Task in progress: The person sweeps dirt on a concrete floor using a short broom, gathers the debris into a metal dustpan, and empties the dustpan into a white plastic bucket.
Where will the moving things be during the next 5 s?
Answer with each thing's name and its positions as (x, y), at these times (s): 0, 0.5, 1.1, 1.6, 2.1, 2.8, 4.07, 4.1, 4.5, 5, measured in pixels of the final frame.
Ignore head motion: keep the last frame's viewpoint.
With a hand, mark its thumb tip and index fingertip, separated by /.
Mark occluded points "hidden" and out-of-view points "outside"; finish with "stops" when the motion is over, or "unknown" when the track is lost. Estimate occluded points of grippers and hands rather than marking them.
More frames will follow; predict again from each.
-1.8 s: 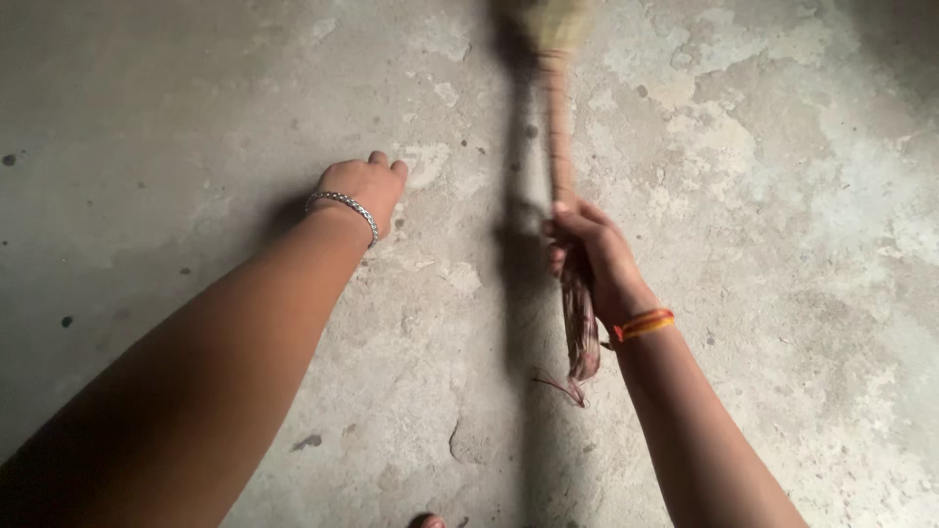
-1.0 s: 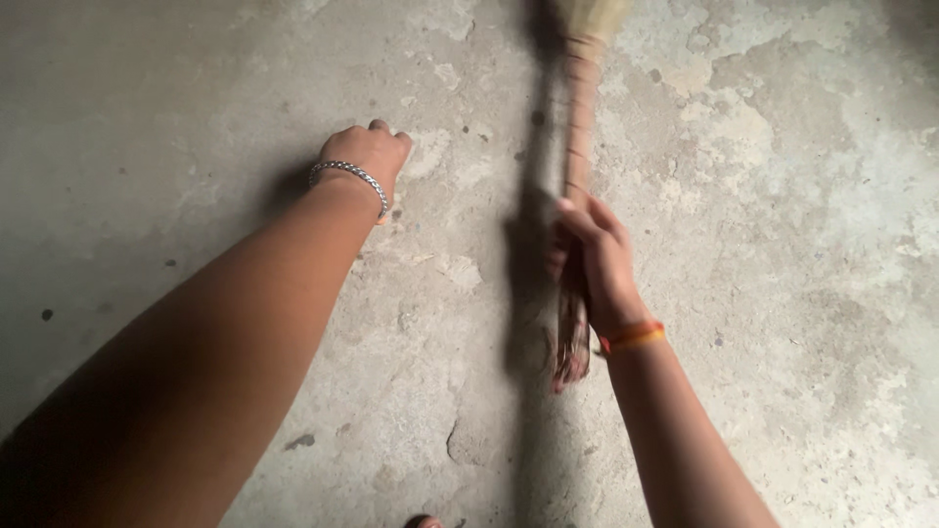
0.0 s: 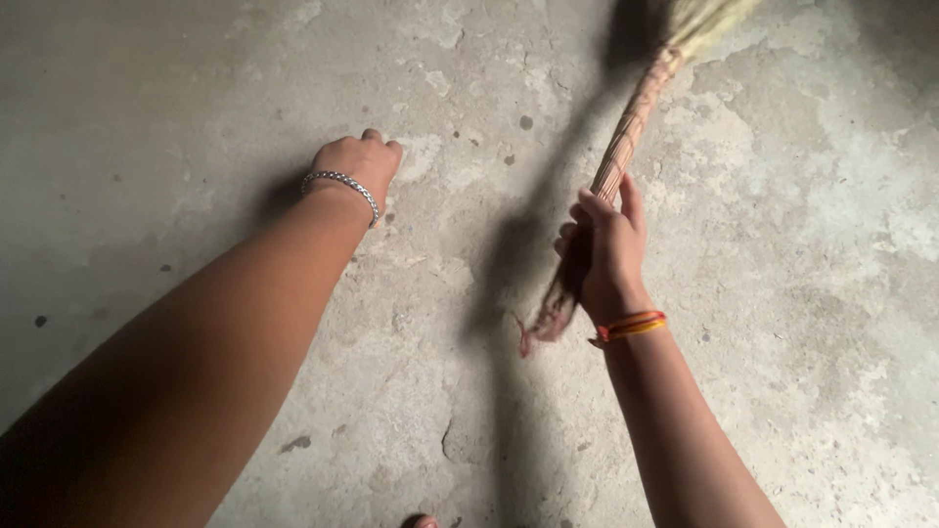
short straw broom: (637, 114) (416, 116) (546, 105) (625, 135) (383, 221) (423, 160) (589, 111) (599, 114) (372, 97) (561, 104)
left hand: (365, 204)/(381, 158) (368, 196)/(380, 162) (369, 201)/(380, 164) (367, 202)/(384, 169) (373, 96)/(380, 55) (423, 78)/(413, 37) (391, 233)/(393, 171) stops
right hand: (583, 194)/(612, 165) (471, 237)/(472, 200) (525, 258)/(531, 254) (623, 219)/(628, 208) (454, 314)/(468, 273) (486, 260)/(492, 235) (548, 191)/(557, 192) (555, 190)/(564, 199) (428, 220)/(427, 174) (506, 204)/(523, 189)

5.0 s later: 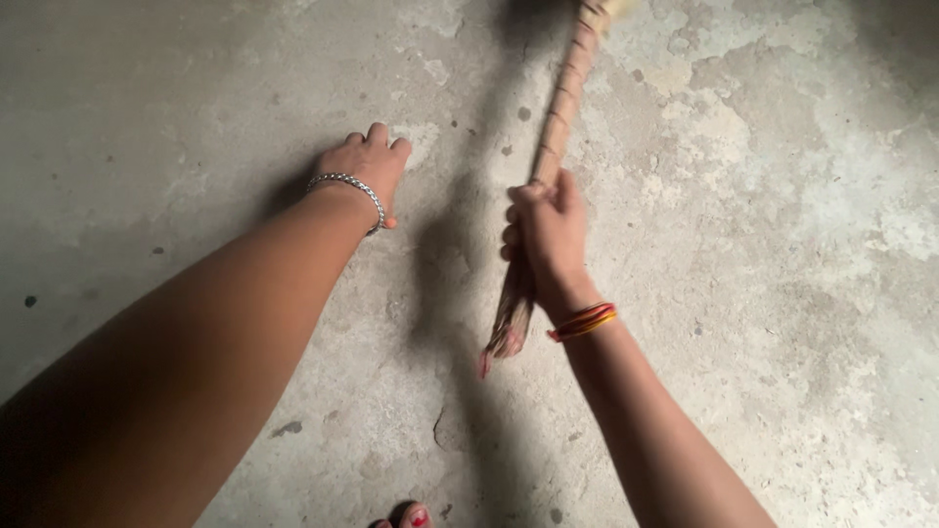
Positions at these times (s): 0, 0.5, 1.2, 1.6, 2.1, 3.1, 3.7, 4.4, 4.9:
short straw broom: (566, 91) (568, 105) (466, 100) (652, 105) (472, 100) (613, 111) (425, 119) (421, 181) (634, 95)
left hand: (389, 225)/(393, 154) (392, 223)/(396, 152) (390, 224)/(393, 155) (392, 225)/(396, 153) (396, 225)/(400, 158) (394, 227)/(397, 158) (387, 219)/(387, 163) (388, 229)/(389, 172) (365, 222)/(394, 185)
right hand: (510, 193)/(527, 178) (555, 211)/(555, 203) (490, 200)/(499, 160) (587, 180)/(602, 185) (503, 199)/(505, 159) (598, 199)/(600, 191) (480, 236)/(474, 197) (466, 297)/(463, 258) (596, 204)/(613, 194)

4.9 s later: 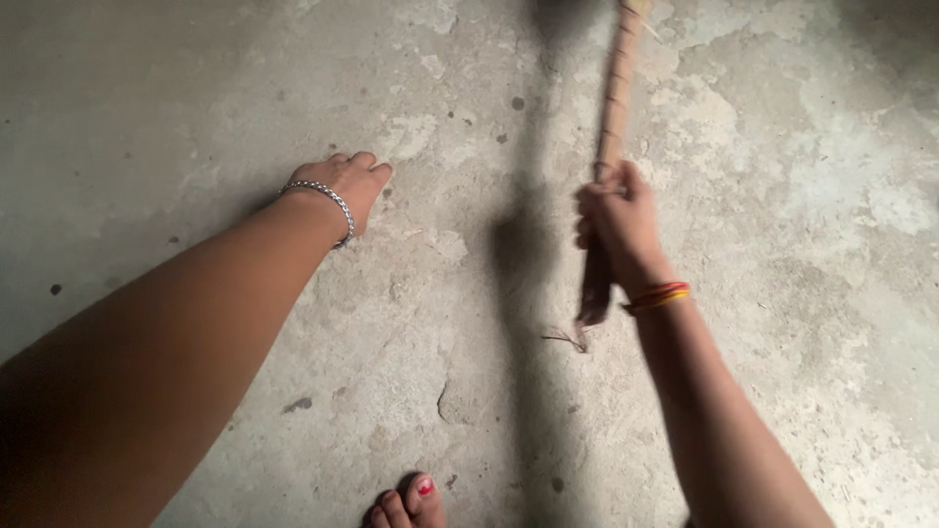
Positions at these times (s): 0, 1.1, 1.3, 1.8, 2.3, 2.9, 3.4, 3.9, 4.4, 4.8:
short straw broom: (619, 81) (396, 120) (448, 122) (483, 92) (591, 95) (499, 103) (346, 81) (574, 81) (508, 82) (553, 88)
left hand: (353, 214)/(382, 176) (352, 208)/(369, 181) (352, 210)/(375, 181) (353, 214)/(373, 177) (362, 219)/(379, 174) (373, 226)/(381, 177) (370, 230)/(388, 171) (368, 236)/(398, 146) stops
right hand: (583, 191)/(600, 181) (435, 242)/(442, 217) (491, 223)/(478, 217) (470, 226)/(481, 217) (556, 198)/(571, 188) (521, 203)/(513, 197) (408, 195)/(410, 137) (543, 155)/(570, 118) (520, 177)/(525, 131) (529, 162)/(548, 123)

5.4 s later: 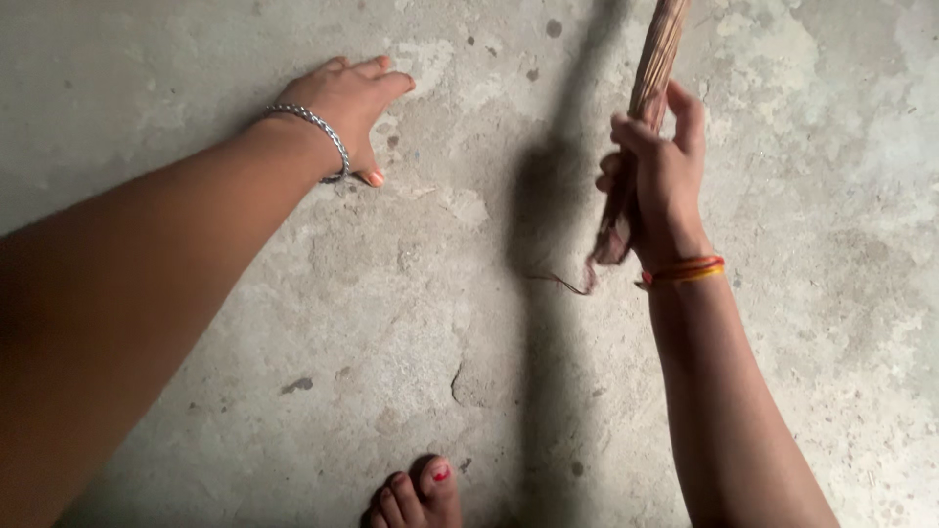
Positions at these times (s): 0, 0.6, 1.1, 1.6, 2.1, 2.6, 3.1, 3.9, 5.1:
short straw broom: (663, 32) (524, 29) outside (672, 14) (515, 12) outside outside (734, 14) (424, 86)
left hand: (372, 183)/(406, 78) (370, 178)/(406, 74) (379, 152)/(396, 96) (383, 152)/(397, 95) (384, 152)/(396, 100) (367, 146)/(385, 92) (361, 146)/(382, 110) (407, 172)/(388, 118) (380, 164)/(360, 114)
right hand: (620, 128)/(656, 83) (547, 154)/(557, 97) (519, 168)/(529, 107) (607, 168)/(655, 104) (555, 173)/(563, 129) (483, 211)/(503, 132) (626, 138)/(665, 74) (685, 132)/(668, 127) (493, 239)/(492, 213)

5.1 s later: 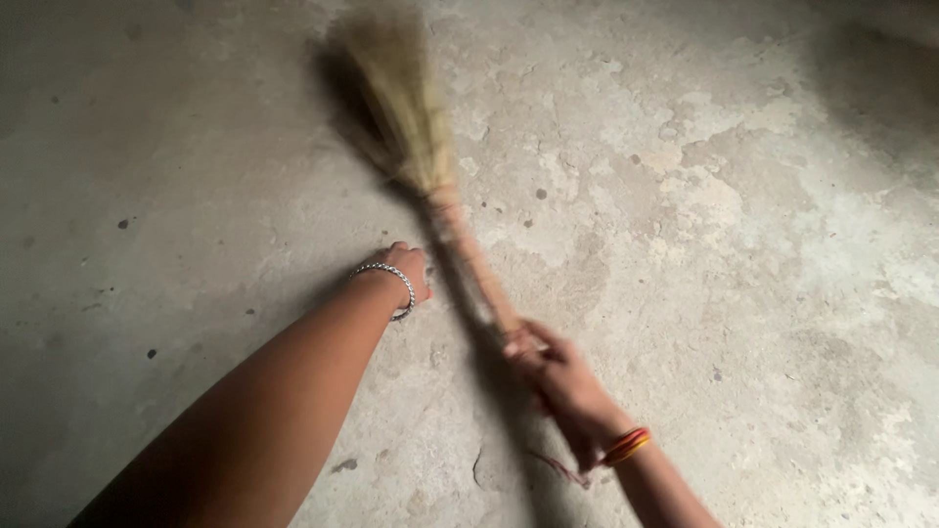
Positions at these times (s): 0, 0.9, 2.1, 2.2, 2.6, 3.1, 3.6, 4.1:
short straw broom: (464, 246) (545, 228) (294, 244) (210, 265) (426, 148) (352, 157) (502, 116) (535, 145)
left hand: (428, 296)/(414, 261) (388, 252)/(372, 212) (374, 148)/(352, 108) (377, 152)/(356, 112) (379, 156)/(348, 108) (376, 232)/(358, 194) stops
right hand: (514, 347)/(512, 329) (563, 328)/(565, 297) (381, 351)/(353, 286) (344, 365)/(309, 313) (453, 235)/(455, 202) (425, 231)/(417, 202) (488, 211)/(488, 208) (545, 244)/(557, 204)

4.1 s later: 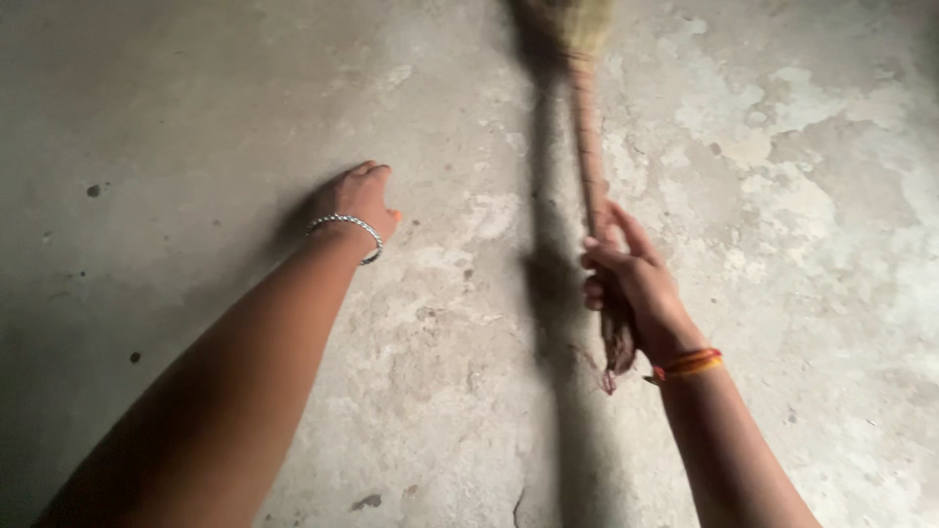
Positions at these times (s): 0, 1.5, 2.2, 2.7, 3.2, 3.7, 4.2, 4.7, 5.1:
short straw broom: (588, 135) (578, 164) (598, 197) (514, 209) (671, 206) (608, 208) (538, 211) (692, 198) (501, 226)
left hand: (396, 215)/(385, 171) (427, 187)/(431, 154) (433, 254)/(447, 214) (424, 262)/(448, 214) (426, 263)/(450, 218) (423, 248)/(449, 215) (421, 262)/(445, 219) (423, 249)/(448, 218) (426, 250)/(448, 221)
right hand: (591, 246)/(606, 202) (581, 266)/(580, 233) (595, 300)/(605, 270) (516, 318)/(538, 266) (637, 297)/(632, 297) (605, 306)/(600, 303) (540, 334)/(547, 311) (662, 286)/(662, 288) (536, 349)/(545, 314)

